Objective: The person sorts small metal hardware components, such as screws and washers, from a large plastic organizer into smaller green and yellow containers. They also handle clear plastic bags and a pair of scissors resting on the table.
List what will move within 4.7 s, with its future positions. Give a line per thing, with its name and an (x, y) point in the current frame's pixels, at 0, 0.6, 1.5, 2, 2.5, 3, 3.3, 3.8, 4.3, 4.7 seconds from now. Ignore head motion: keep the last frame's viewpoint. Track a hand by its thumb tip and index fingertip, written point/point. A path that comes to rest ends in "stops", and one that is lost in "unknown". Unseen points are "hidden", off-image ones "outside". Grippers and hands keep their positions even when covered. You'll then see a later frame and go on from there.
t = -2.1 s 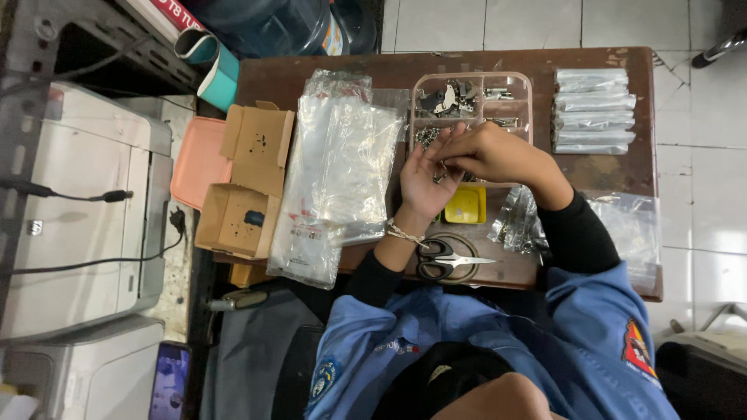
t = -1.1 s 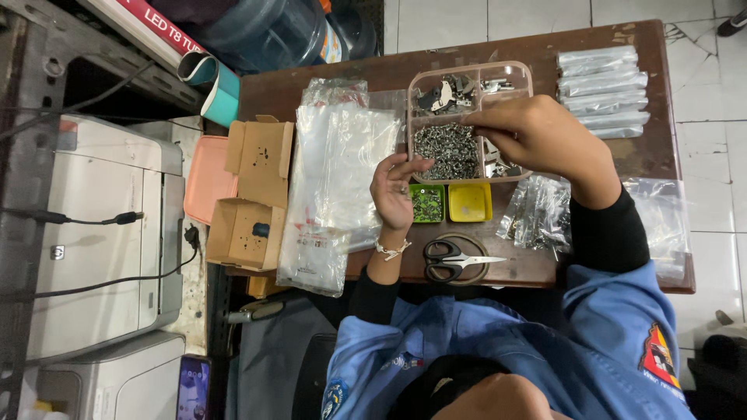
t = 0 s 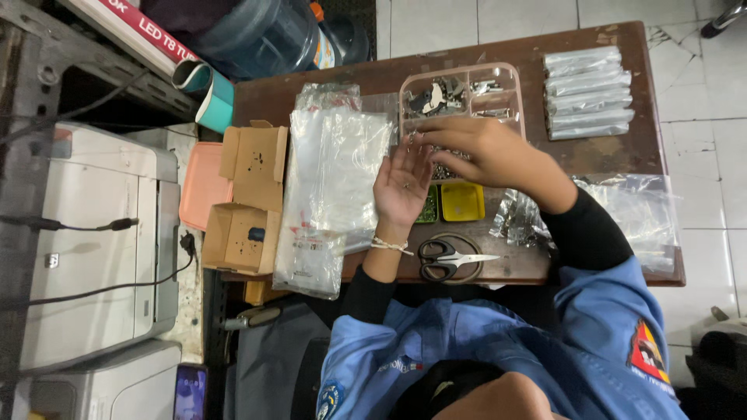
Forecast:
left hand: (386, 157)/(405, 136) (378, 158)/(396, 142) (355, 162)/(369, 156) (382, 159)/(397, 148) (385, 155)/(411, 140) (385, 154)/(407, 143) (389, 155)/(414, 142) (382, 154)/(415, 140) (448, 181)/(481, 171) (421, 153)/(431, 176)
right hand: (430, 156)/(421, 146) (605, 129)/(588, 121) (457, 168)/(447, 163) (446, 137)/(438, 139) (405, 173)/(397, 178) (405, 173)/(399, 178) (405, 183)/(401, 185) (479, 141)/(460, 135) (514, 130)/(495, 129) (434, 190)/(422, 196)

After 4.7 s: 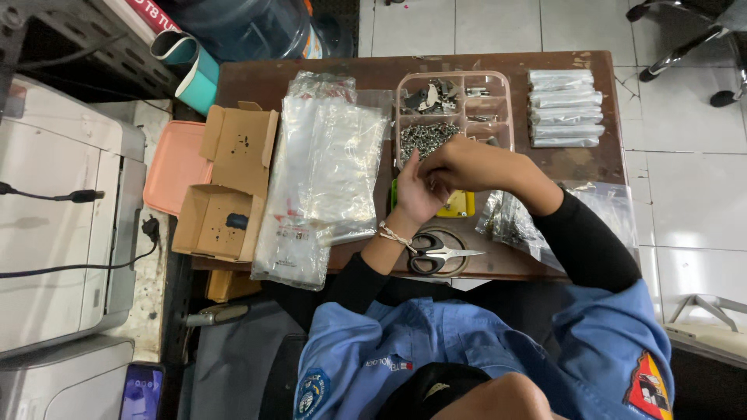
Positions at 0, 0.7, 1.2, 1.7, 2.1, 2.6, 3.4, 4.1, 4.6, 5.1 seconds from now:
left hand: (419, 148)/(427, 171) (411, 151)/(427, 165) (397, 152)/(421, 164) (398, 151)/(437, 135) (426, 171)/(455, 147) (355, 148)/(379, 124) (380, 140)/(412, 126) (401, 150)/(413, 124) (391, 145)/(416, 125) (405, 158)/(422, 125)
right hand: (436, 181)/(423, 187) (433, 170)/(423, 173) (436, 166)/(423, 169) (455, 157)/(428, 151) (475, 150)/(464, 146) (435, 160)/(434, 156) (406, 159)/(394, 156) (414, 154)/(401, 153) (416, 146)/(403, 143) (430, 155)/(414, 151)

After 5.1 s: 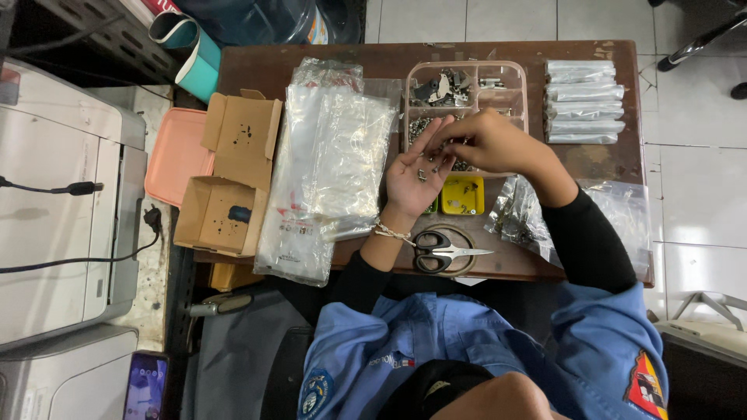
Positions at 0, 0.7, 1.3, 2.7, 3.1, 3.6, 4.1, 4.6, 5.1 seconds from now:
left hand: (418, 154)/(436, 119) (421, 157)/(438, 122) (436, 158)/(448, 122) (457, 174)/(478, 148) (435, 142)/(443, 161) (428, 146)/(440, 160) (425, 146)/(450, 152) (426, 147)/(459, 142) (441, 157)/(474, 139)
right hand: (445, 154)/(428, 149) (444, 156)/(432, 152) (473, 148)/(463, 143) (492, 146)/(481, 139) (451, 169)/(438, 159) (450, 163)/(442, 158) (461, 156)/(448, 148) (457, 170)/(442, 162) (483, 139)/(473, 120)

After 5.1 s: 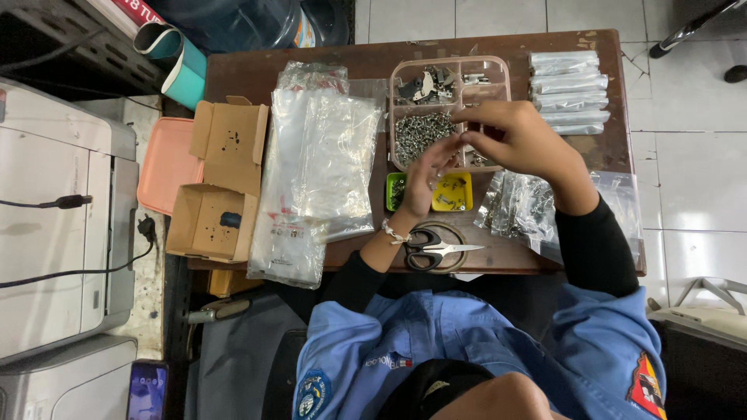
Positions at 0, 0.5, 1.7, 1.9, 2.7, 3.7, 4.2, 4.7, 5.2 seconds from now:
left hand: (424, 155)/(457, 136) (462, 188)/(483, 161) (381, 140)/(407, 122) (383, 141)/(412, 121) (375, 141)/(419, 117) (378, 141)/(404, 118) (364, 139)/(392, 112) (375, 140)/(407, 116) (382, 139)/(416, 119)
right hand: (462, 136)/(451, 117) (464, 124)/(452, 109) (407, 163)/(396, 161) (406, 161)/(395, 161) (446, 141)/(434, 139) (437, 117)/(422, 104) (437, 157)/(438, 151) (411, 158)/(398, 155) (406, 163)/(394, 163)

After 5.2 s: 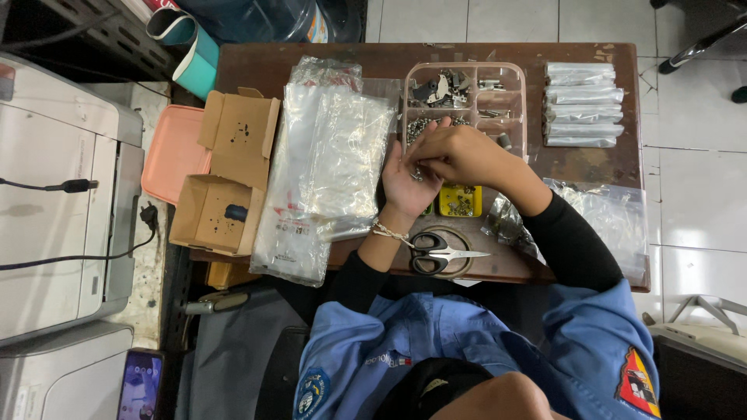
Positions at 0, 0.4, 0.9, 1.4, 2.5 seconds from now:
bunch of small metal screws: (417, 174) (417, 175) (421, 177) (456, 198) hidden
left hand: (396, 139)/(432, 121) (395, 142)/(433, 127) (388, 141)/(439, 120) (444, 170)/(459, 126) (389, 137)/(426, 118)
right hand: (422, 166)/(409, 164) (448, 141)/(431, 135) (462, 145)/(454, 140) (471, 126)/(465, 119) (421, 159)/(412, 158)

